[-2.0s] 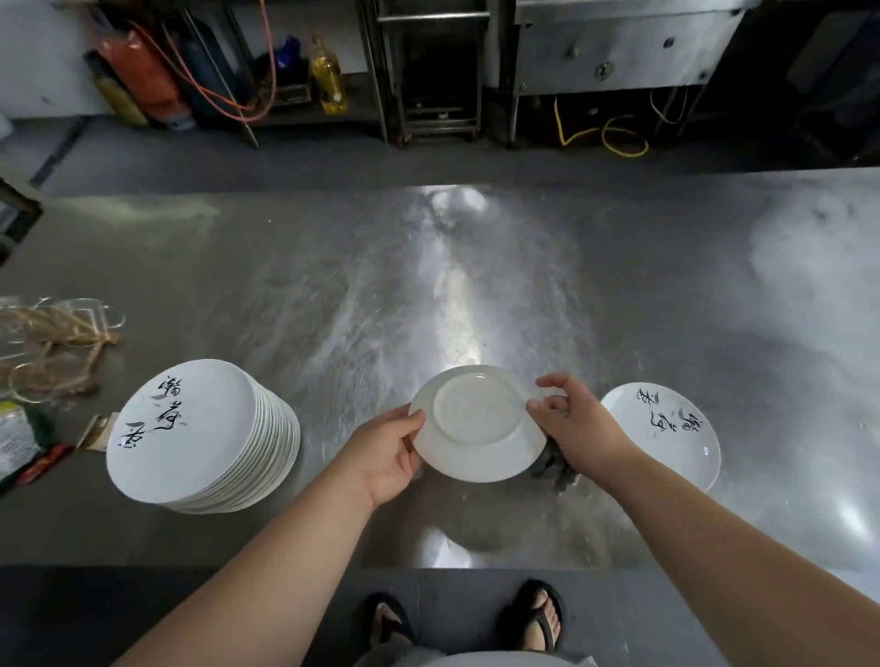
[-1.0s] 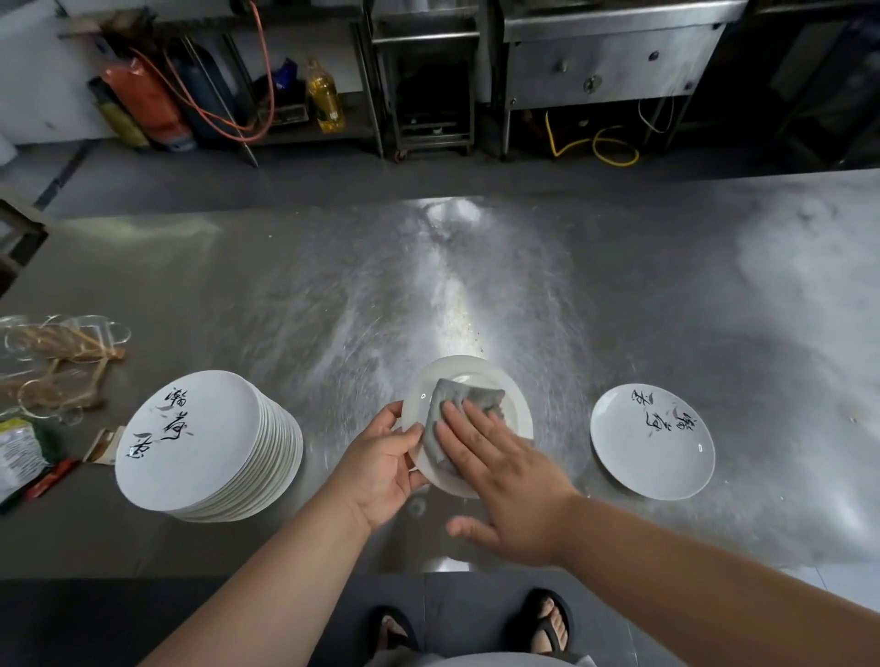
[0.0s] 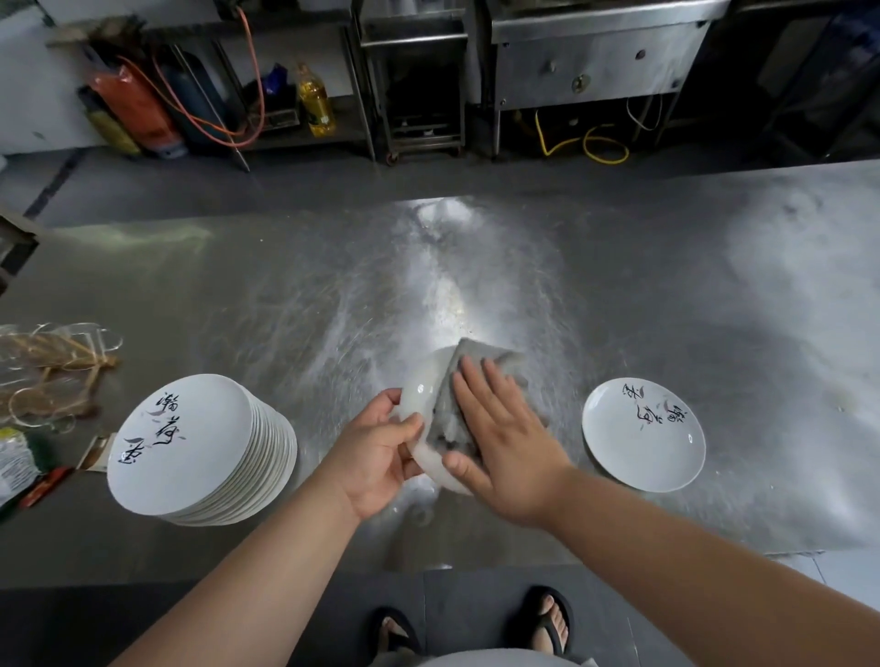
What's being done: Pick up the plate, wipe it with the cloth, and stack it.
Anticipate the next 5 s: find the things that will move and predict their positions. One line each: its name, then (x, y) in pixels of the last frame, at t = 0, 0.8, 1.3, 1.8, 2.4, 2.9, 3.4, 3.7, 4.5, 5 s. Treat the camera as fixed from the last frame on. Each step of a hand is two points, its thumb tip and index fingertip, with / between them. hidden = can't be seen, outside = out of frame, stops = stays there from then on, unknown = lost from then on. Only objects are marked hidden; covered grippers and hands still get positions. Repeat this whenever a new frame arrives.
white plate with black calligraphy: (459, 419) (467, 421) (468, 407) (454, 428) (457, 399) (456, 409) (449, 393) (445, 372) (451, 368) (525, 392)
gray cloth: (474, 395) (511, 391) (522, 384) (490, 389) (498, 358) (500, 345) (506, 341) (521, 375) (532, 366) (636, 400)
left hand: (427, 418)/(428, 397) (429, 424)/(426, 398) (430, 426)/(423, 394) (414, 407)/(442, 401) (414, 388)/(446, 376) (408, 371)/(446, 367) (409, 381)/(449, 373) (430, 375)/(454, 369) (429, 360)/(469, 359) (525, 371)/(562, 377)
right hand: (442, 451)/(457, 374) (508, 357)/(496, 357) (524, 373)/(531, 342) (487, 409)/(498, 350) (500, 371)/(510, 320) (515, 347)/(490, 313) (503, 351)/(512, 309) (487, 422)/(516, 358) (511, 401)/(531, 346) (631, 373)/(623, 362)

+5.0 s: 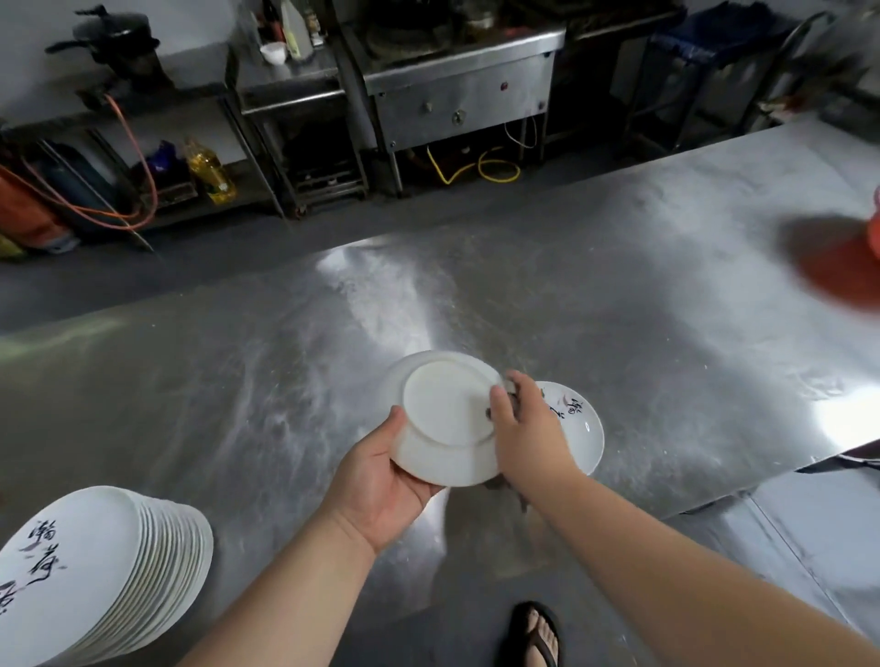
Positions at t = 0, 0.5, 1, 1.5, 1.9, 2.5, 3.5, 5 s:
white plate with black calligraphy: (445, 418) (536, 426) (559, 428) (546, 433) (551, 431) (539, 429) stops
white plate with black calligraphy: (58, 578) (58, 578) (58, 578) (58, 578) (58, 578) (58, 578) (80, 568) (401, 501)
gray cloth: (509, 410) (644, 474) (635, 450) (620, 460) (633, 433) (295, 468) (168, 556) (429, 451)
left hand: (399, 409)/(438, 406) (494, 410)/(492, 415) (505, 419)/(515, 404) (501, 418)/(495, 406) (503, 417)/(488, 403) (153, 493)/(140, 491) outside (360, 520)/(340, 507)
right hand: (496, 387)/(494, 377) (593, 418)/(603, 438) (613, 427)/(620, 409) (603, 433)/(603, 412) (613, 420)/(628, 419) (257, 451)/(271, 450) (130, 522)/(153, 521) (439, 451)/(428, 447)

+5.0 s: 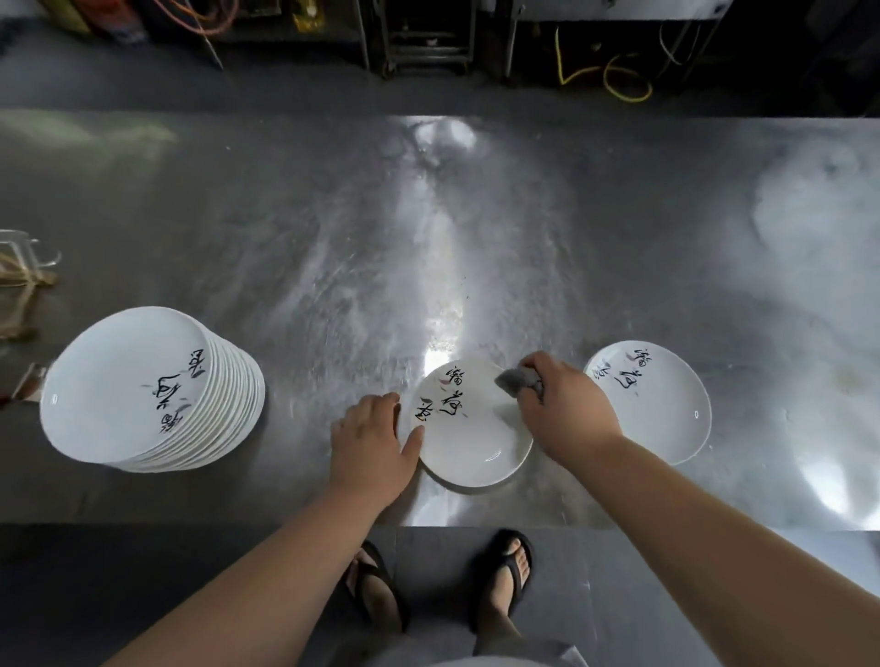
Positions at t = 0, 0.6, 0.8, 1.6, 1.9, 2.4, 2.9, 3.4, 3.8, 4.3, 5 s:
white plate with black calligraphy: (472, 424) (462, 427) (462, 427) (462, 427) (462, 427) (462, 427) (462, 427) (462, 427) (444, 412) (445, 406) (457, 405)
gray cloth: (520, 384) (492, 384) (474, 425) (498, 405) (518, 414) (471, 384) (514, 390) (522, 403) (480, 364) (480, 361) (507, 377)
left hand: (419, 426)/(399, 405) (430, 450)/(410, 393) (427, 449)/(411, 392) (423, 450)/(408, 393) (422, 451)/(408, 394) (425, 451)/(409, 392) (425, 452)/(407, 392) (434, 457)/(405, 391) (428, 441)/(424, 387) (440, 437)/(423, 385) (427, 454)/(438, 415)
right hand: (532, 387)/(519, 378) (430, 444)/(451, 383) (437, 517)/(435, 448) (446, 481)/(462, 413) (485, 482)/(502, 433) (451, 449)/(451, 387) (463, 448)/(486, 386) (479, 462)/(496, 400) (449, 429)/(453, 367) (437, 420)/(453, 363) (468, 443)/(483, 385)

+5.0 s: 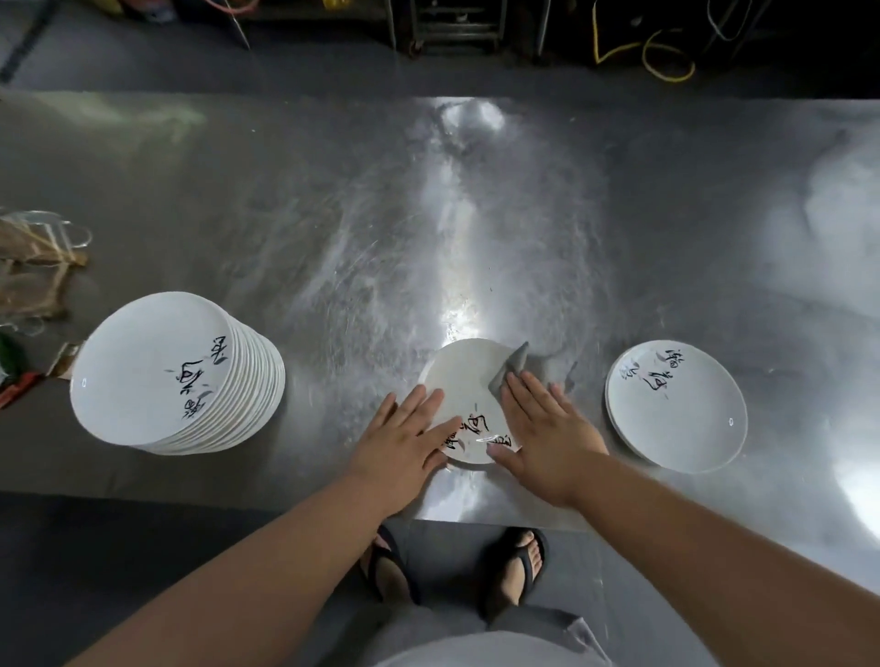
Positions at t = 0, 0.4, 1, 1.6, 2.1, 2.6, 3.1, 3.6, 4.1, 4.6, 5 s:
white plate with black calligraphy: (477, 402) (476, 393) (483, 386) (487, 400) (487, 401) (489, 399) (486, 397) (482, 345) (482, 335) (466, 334) (458, 328)
gray cloth: (529, 374) (519, 353) (524, 345) (520, 351) (540, 427) (545, 450) (570, 448) (509, 356) (504, 321) (486, 342) (497, 341)
left hand: (445, 450)/(457, 410) (454, 446)/(460, 405) (450, 435)/(456, 400) (456, 427)/(455, 409) (460, 442)/(454, 410) (431, 379)/(433, 409) (435, 369)/(432, 347) (442, 336)/(452, 314) (425, 323)/(451, 299) (404, 320)/(427, 292) (395, 314)/(419, 288)
right hand: (487, 441)/(504, 381) (475, 413)/(492, 355) (484, 409)/(496, 348) (470, 411)/(485, 355) (538, 421)/(537, 419) (543, 380)/(544, 411) (553, 394)/(566, 406) (470, 422)/(470, 358) (430, 449)/(449, 331) (439, 440)/(457, 335) (446, 464)/(465, 347)

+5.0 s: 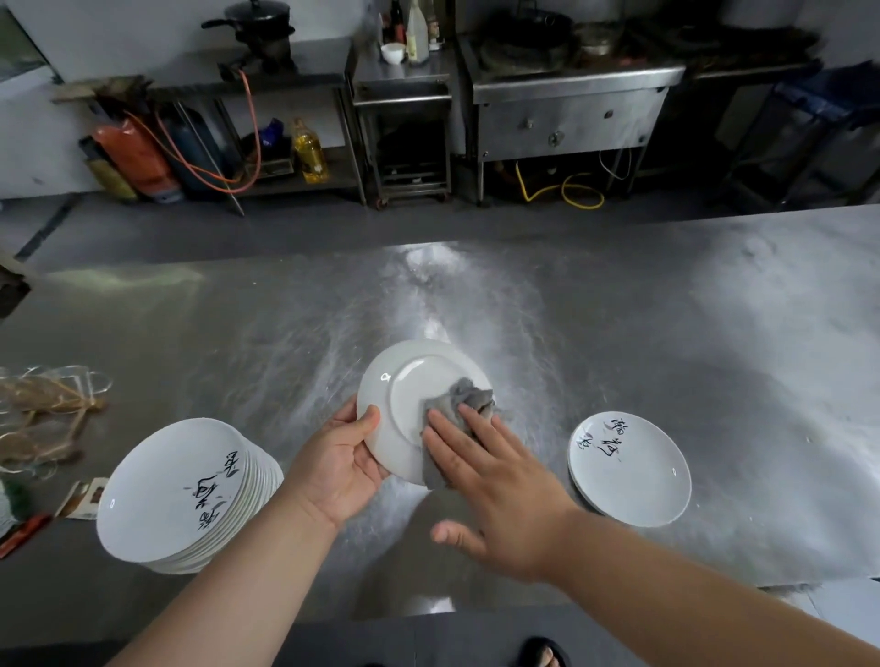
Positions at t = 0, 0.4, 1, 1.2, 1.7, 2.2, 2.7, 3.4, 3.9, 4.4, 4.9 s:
white plate with black calligraphy: (426, 411) (430, 395) (440, 416) (451, 436) (439, 409) (426, 370) (440, 366) (439, 345) (439, 358) (479, 356) (576, 407)
gray cloth: (458, 419) (474, 410) (472, 372) (433, 381) (458, 358) (472, 345) (488, 327) (501, 350) (496, 372) (524, 386) (708, 476)
left hand: (380, 409)/(396, 387) (383, 394)/(395, 369) (400, 411)/(413, 383) (412, 420)/(433, 396) (384, 408)/(406, 379) (376, 376)/(389, 352) (389, 362)/(416, 350) (407, 370)/(421, 338) (407, 365)/(422, 341) (458, 361)/(476, 354) (560, 396)/(568, 384)
right hand: (429, 522)/(436, 429) (435, 505)/(452, 412) (475, 385)/(460, 335) (446, 388)/(433, 340) (463, 368)/(457, 320) (484, 343)/(483, 299) (507, 335)/(488, 289) (492, 374)/(518, 319) (474, 409)/(510, 347) (470, 448)/(499, 380) (681, 410)/(671, 438)

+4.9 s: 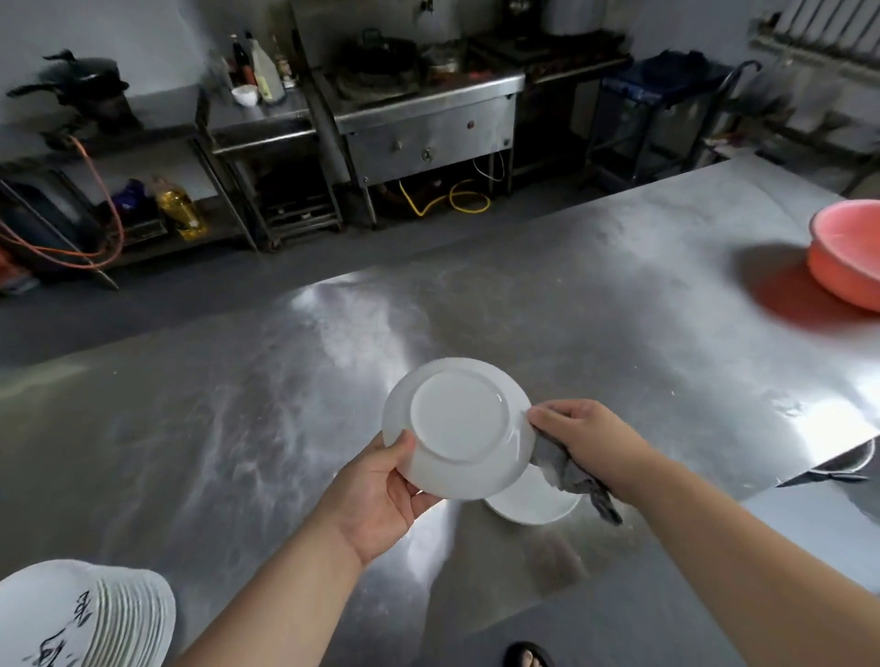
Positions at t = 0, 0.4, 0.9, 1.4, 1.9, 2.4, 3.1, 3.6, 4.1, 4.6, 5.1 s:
white plate with black calligraphy: (458, 428) (522, 429) (531, 463) (525, 470) (526, 469) (527, 462) stops
white plate with black calligraphy: (30, 630) (30, 630) (30, 630) (30, 630) (30, 630) (30, 630) (30, 630) (15, 665) (111, 558) (329, 506) (405, 546)
gray cloth: (568, 470) (617, 478) (612, 471) (603, 491) (597, 462) (435, 480) (93, 622) (117, 631) (201, 567) (386, 435) (410, 523)
left hand: (416, 434)/(429, 415) (472, 409)/(476, 451) (487, 449)/(483, 430) (485, 449)/(481, 440) (485, 446)/(475, 435) (301, 471)/(285, 463) outside outside (22, 626)/(11, 604) (271, 555)/(270, 505) (362, 585)/(360, 538)
right hand: (534, 413)/(532, 442) (588, 433)/(585, 445) (588, 449)/(584, 426) (579, 458)/(583, 439) (577, 458)/(598, 454) (393, 449)/(415, 441) (34, 630)/(93, 599) (84, 605)/(103, 603) (178, 532)/(192, 535) (377, 447)/(387, 413) (380, 586)/(383, 512)

